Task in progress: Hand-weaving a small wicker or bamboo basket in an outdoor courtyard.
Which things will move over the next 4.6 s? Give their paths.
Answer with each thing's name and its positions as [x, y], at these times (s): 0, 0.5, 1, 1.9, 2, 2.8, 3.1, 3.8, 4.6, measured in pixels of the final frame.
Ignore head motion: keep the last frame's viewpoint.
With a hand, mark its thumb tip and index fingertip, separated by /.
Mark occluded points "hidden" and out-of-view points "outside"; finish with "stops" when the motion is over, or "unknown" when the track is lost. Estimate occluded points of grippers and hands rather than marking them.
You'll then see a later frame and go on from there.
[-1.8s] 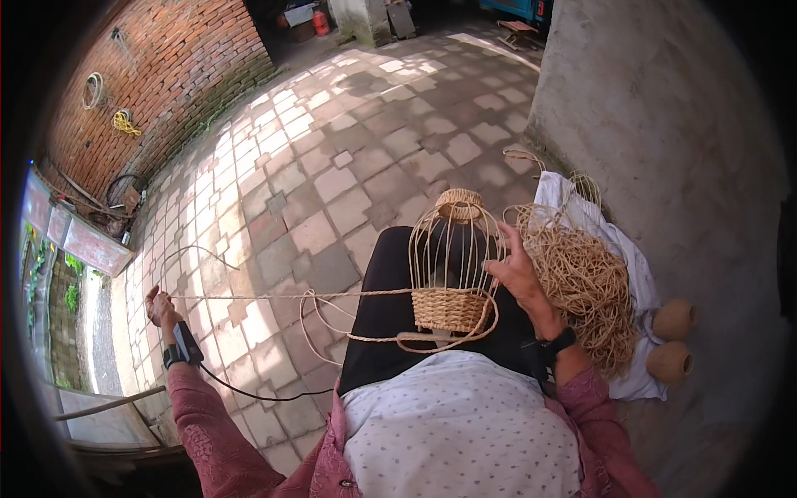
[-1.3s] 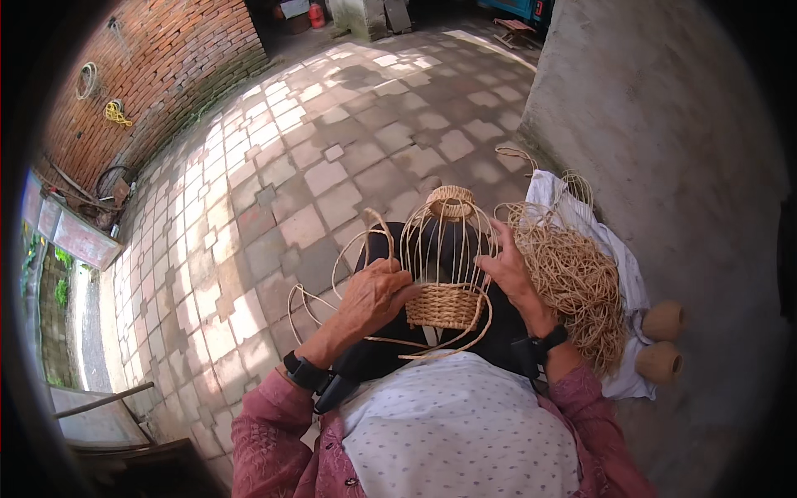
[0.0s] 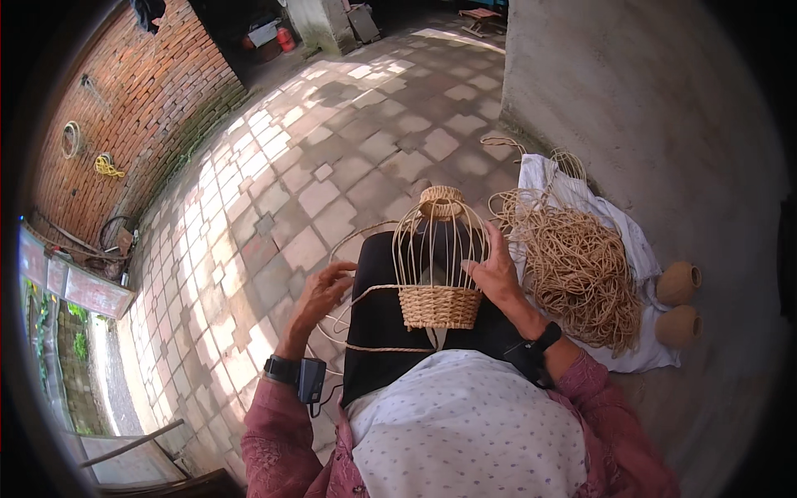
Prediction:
partly woven wicker basket: [440, 263] [447, 258] [449, 258] [462, 263] [462, 263] [436, 263] stops
long wicker weaving strand: [346, 247] [271, 265] [376, 237] [429, 232] [429, 232] [430, 245] [391, 273] [373, 249] [294, 313]
left hand: [350, 280]/[351, 270] [214, 261]/[219, 251] [403, 253]/[407, 252] [427, 256]/[426, 252] [425, 255]/[425, 251] [419, 271]/[427, 254] [344, 261]/[353, 250] [398, 291]/[393, 287] [224, 327]/[224, 334]
right hand: [466, 263]/[487, 224] [473, 242]/[484, 224] [480, 234]/[484, 217] [500, 245]/[492, 231] [499, 244]/[491, 231] [457, 247]/[472, 210] [468, 250]/[480, 212] [455, 250]/[474, 214] [456, 253]/[475, 214]

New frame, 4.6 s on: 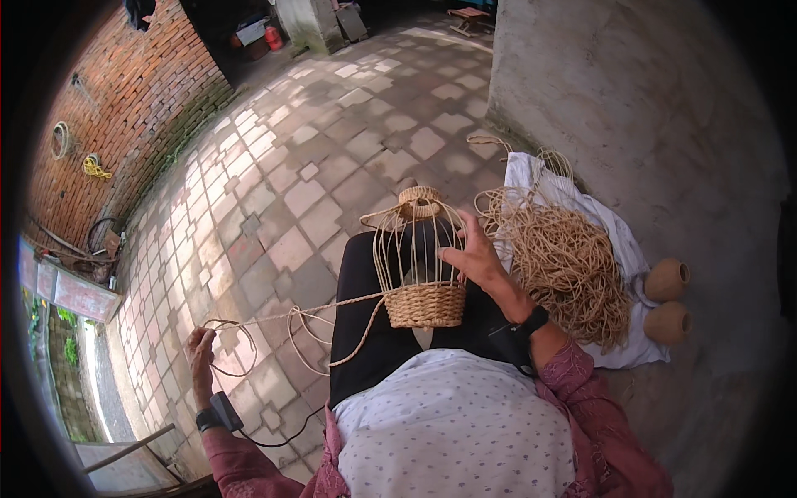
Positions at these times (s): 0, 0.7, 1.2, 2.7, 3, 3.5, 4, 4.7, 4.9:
partly woven wicker basket: [421, 261] [436, 249] [454, 235] [437, 269] [436, 270] [429, 272] [412, 259] stops
long wicker weaving strand: [280, 315] [339, 321] [392, 292] [366, 270] [353, 260] [392, 244] [416, 243] [327, 274] [292, 262]
left hand: [210, 331]/[211, 338] [238, 338]/[229, 328] [400, 301]/[412, 311] [352, 297]/[355, 292] [360, 273]/[368, 276] [393, 271]/[398, 261] [404, 260]/[410, 245] [290, 306]/[286, 295] [250, 297]/[245, 283]
right hand: [441, 253]/[460, 213] [456, 248]/[481, 207] [478, 239]/[503, 201] [475, 256]/[465, 240] [474, 253]/[462, 243] [465, 256]/[456, 245] [426, 242]/[446, 204] [440, 242]/[449, 208] [436, 244]/[445, 209]

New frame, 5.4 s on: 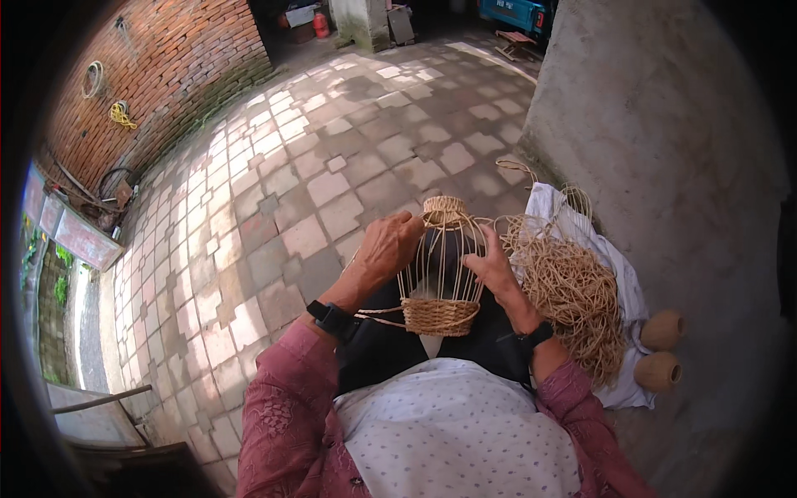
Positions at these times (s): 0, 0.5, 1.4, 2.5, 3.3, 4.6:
long wicker weaving strand: [417, 222] [268, 291] [311, 329] [416, 236] [420, 246] [448, 258]
left hand: [414, 235]/[416, 225] [207, 320]/[206, 318] [189, 373]/[182, 373] [423, 265]/[422, 260] [420, 278]/[416, 254] [436, 275]/[443, 263]
right hand: [465, 257]/[479, 227] [466, 254]/[480, 227] [470, 253]/[481, 228] [476, 260]/[492, 227] [481, 261]/[489, 228] [451, 266]/[477, 223]

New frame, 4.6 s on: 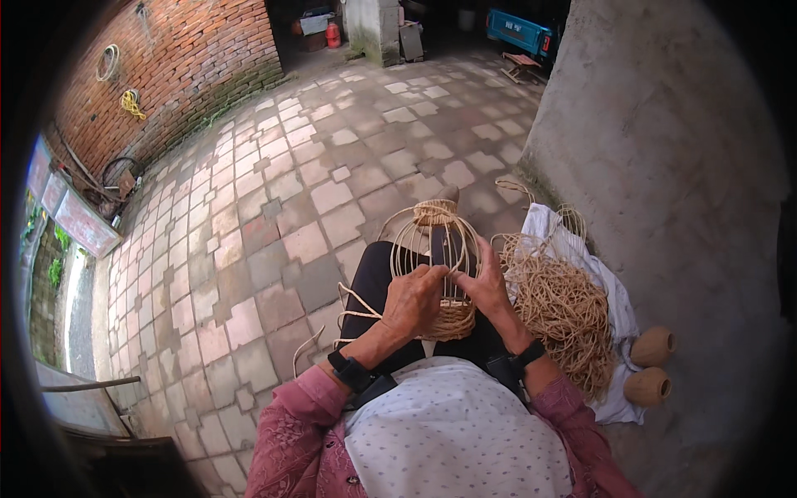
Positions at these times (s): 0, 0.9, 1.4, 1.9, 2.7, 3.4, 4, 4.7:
partly woven wicker basket: [437, 271] [443, 233] [450, 237] [443, 264] [437, 272] [432, 277] stops
long wicker weaving strand: [448, 268] [448, 225] [457, 230] [449, 256] [311, 270] [386, 291] [306, 261] [385, 297]
left hand: [436, 283]/[443, 272] [432, 236]/[448, 223] [436, 243]/[453, 229] [430, 272]/[444, 259] [251, 256]/[253, 244] [370, 291]/[365, 296] [267, 275]/[257, 268] [376, 297]/[364, 302]
right hand: [450, 276]/[476, 237] [463, 221]/[483, 191] [468, 225]/[489, 195] [460, 257]/[483, 223] [453, 268]/[475, 231] [448, 261]/[464, 240] [447, 261]/[465, 241] [441, 261]/[459, 240]

